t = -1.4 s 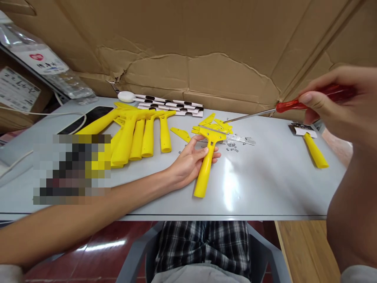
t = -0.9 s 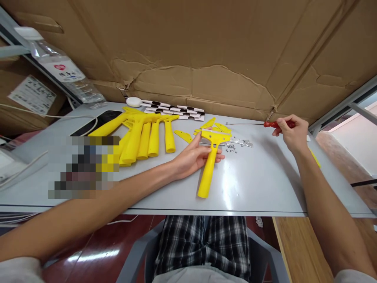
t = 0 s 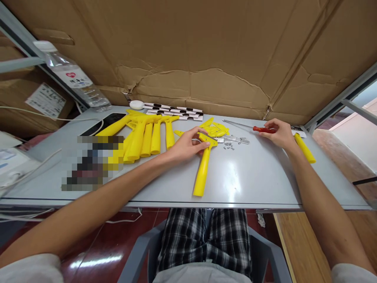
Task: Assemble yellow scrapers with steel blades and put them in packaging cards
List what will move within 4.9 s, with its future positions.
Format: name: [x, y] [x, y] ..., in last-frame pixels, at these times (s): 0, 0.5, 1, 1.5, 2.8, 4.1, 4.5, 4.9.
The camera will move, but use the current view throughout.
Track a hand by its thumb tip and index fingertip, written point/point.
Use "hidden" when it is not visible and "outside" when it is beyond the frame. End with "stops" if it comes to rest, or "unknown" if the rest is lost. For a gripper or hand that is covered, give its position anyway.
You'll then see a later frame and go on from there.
yellow scraper: [204, 161] [207, 163] [213, 165] [213, 171] stops
black and white packaging card: hidden hidden hidden hidden hidden [193, 110] [200, 108] [217, 147]
left hand: [213, 145]/[208, 137] [211, 148]/[210, 139] [210, 148]/[208, 142] [202, 155]/[203, 142] [202, 174]/[202, 158] [204, 176]/[204, 160] stops
right hand: [257, 133]/[265, 127] [254, 136]/[260, 132] [255, 137]/[259, 133] [256, 134]/[256, 126] [230, 174]/[236, 156] [203, 112]/[203, 108] [212, 111]/[211, 110] [234, 153]/[231, 150]

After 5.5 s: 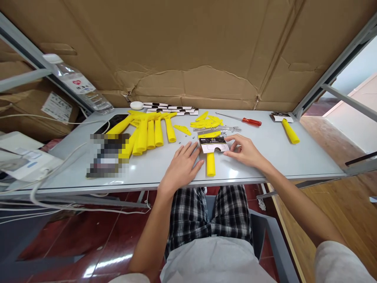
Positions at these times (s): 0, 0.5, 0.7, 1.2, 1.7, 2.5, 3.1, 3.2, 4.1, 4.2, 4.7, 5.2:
yellow scraper: [210, 156] [210, 156] [210, 156] [210, 156] [210, 156] [211, 145] [213, 145] [214, 145] [214, 147] [214, 147] [215, 146] [219, 156]
black and white packaging card: [214, 145] [214, 147] [214, 150] [218, 147] [234, 141] [226, 169] [221, 168] [218, 169] [218, 162] [219, 162] [218, 156] [215, 148]
left hand: [203, 160]/[202, 148] [202, 160]/[202, 149] [202, 160]/[202, 151] [199, 158]/[202, 150] [212, 179]/[218, 165] [205, 164]/[215, 157] [204, 138]/[206, 130] [205, 139]/[207, 132] [205, 139]/[209, 139] stops
right hand: [224, 153]/[224, 142] [227, 156]/[224, 134] [225, 156]/[223, 136] [226, 154]/[225, 137] [240, 145]/[244, 131] [236, 172]/[232, 148] [228, 172]/[226, 163] [226, 171]/[223, 163] [225, 165]/[225, 156] [225, 165]/[225, 156] [223, 158]/[224, 150] [221, 148]/[221, 139]

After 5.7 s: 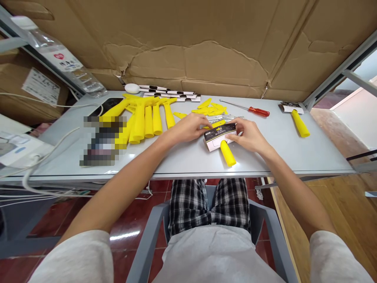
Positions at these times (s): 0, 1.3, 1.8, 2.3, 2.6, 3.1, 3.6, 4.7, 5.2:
yellow scraper: [224, 145] [223, 150] [222, 146] [222, 148] [221, 145] [221, 147] [221, 147] [231, 144] [286, 121]
black and white packaging card: [220, 136] [224, 135] [222, 132] [218, 130] [218, 128] [217, 128] [217, 128] [221, 125] [282, 102]
left hand: [207, 129]/[213, 130] [214, 150]/[224, 147] [213, 144]/[216, 145] [209, 138]/[214, 137] [210, 136]/[216, 135] [205, 151]/[202, 139] stops
right hand: [226, 136]/[227, 126] [222, 157]/[223, 147] [227, 161]/[220, 155] [226, 169]/[220, 160] [221, 167]/[220, 158] [234, 149]/[236, 135] [233, 152]/[236, 137] [227, 136]/[224, 129] [284, 113]/[284, 107]

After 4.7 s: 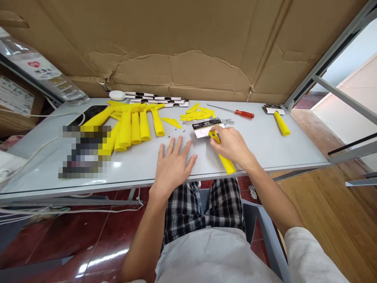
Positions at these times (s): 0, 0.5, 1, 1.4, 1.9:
yellow scraper: [219, 145] [268, 122] [274, 123] [271, 121] [271, 121]
black and white packaging card: [207, 127] [264, 105] [268, 110] stops
right hand: [215, 138]/[212, 132] [267, 114]/[266, 108] [270, 114]/[275, 113] [234, 135]/[234, 128] [215, 146]/[214, 136]

